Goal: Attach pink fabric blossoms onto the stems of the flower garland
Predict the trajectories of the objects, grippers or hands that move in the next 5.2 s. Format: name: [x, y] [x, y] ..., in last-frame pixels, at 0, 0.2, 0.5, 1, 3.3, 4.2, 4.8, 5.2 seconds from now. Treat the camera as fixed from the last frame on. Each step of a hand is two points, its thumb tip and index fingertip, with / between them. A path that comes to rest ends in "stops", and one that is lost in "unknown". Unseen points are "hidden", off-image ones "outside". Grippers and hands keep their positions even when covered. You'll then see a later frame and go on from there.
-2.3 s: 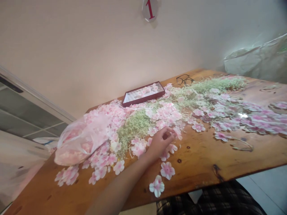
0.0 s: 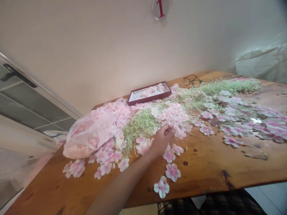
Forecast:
left hand: [175, 130]/[175, 132] [167, 123]/[169, 125] [161, 119]/[163, 121] [162, 120]/[162, 123] unknown

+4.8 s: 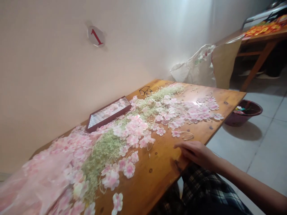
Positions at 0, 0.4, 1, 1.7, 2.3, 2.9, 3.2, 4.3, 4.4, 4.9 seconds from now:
pink fabric blossom: hidden hidden [188, 110] [125, 147] [121, 159] stops
right hand: [184, 147]/[177, 146] [197, 111]/[195, 109] [186, 100]/[185, 102] [127, 142]/[136, 145] [125, 146]/[133, 153] [121, 163]/[123, 156] [122, 159]/[129, 160] [138, 117]/[138, 118] [144, 116]/[144, 117] [144, 118]/[145, 119]

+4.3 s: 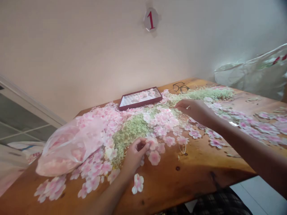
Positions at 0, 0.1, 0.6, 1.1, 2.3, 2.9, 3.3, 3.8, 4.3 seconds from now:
right hand: [179, 110]/[176, 111] [181, 110]/[179, 112] [178, 113]/[178, 114] [167, 125]/[168, 126] [157, 143]/[159, 145] [159, 144]/[158, 145] [155, 144]/[156, 145] [155, 145]/[158, 145] [153, 144]/[152, 143]

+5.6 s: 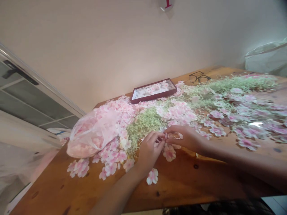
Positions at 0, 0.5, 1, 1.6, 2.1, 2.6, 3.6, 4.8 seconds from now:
pink fabric blossom: [167, 137] [167, 134] [167, 136] [167, 134] [187, 118] [192, 118] hidden hidden
left hand: [165, 140]/[166, 138] [165, 138]/[164, 138] [165, 140]/[165, 140] [165, 139]/[165, 140] [166, 138]/[166, 140] [181, 154]/[190, 151] [187, 133]/[186, 132] [180, 132]/[178, 125]
right hand: [167, 141]/[165, 137] [170, 135]/[169, 135] [169, 140]/[167, 137] [169, 137]/[169, 138] [193, 115]/[192, 116] [199, 116]/[199, 118] [197, 128]/[193, 128] [195, 130]/[193, 130]

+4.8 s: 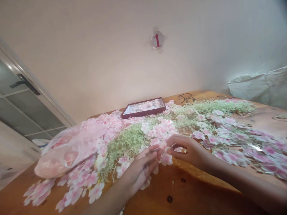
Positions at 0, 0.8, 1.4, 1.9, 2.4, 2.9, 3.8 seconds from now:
pink fabric blossom: [165, 155] [168, 153] [167, 159] [167, 161] [166, 163] [166, 161] [168, 165]
left hand: [156, 153]/[156, 145] [161, 157]/[163, 154] [162, 159]/[164, 157] [163, 161]/[164, 158] [164, 163]/[163, 158] [163, 160]/[160, 156] [165, 162]/[162, 158]
right hand: [169, 152]/[168, 152] [169, 151]/[169, 152] [167, 158]/[170, 159] [167, 160]/[172, 162] [165, 160]/[170, 164] [166, 158]/[170, 160] [166, 161]/[171, 162]

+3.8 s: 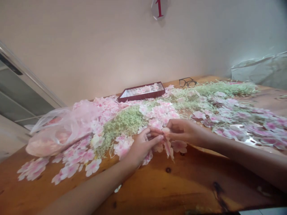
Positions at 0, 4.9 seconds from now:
right hand: [165, 135]/[170, 137] [259, 98]/[260, 100]

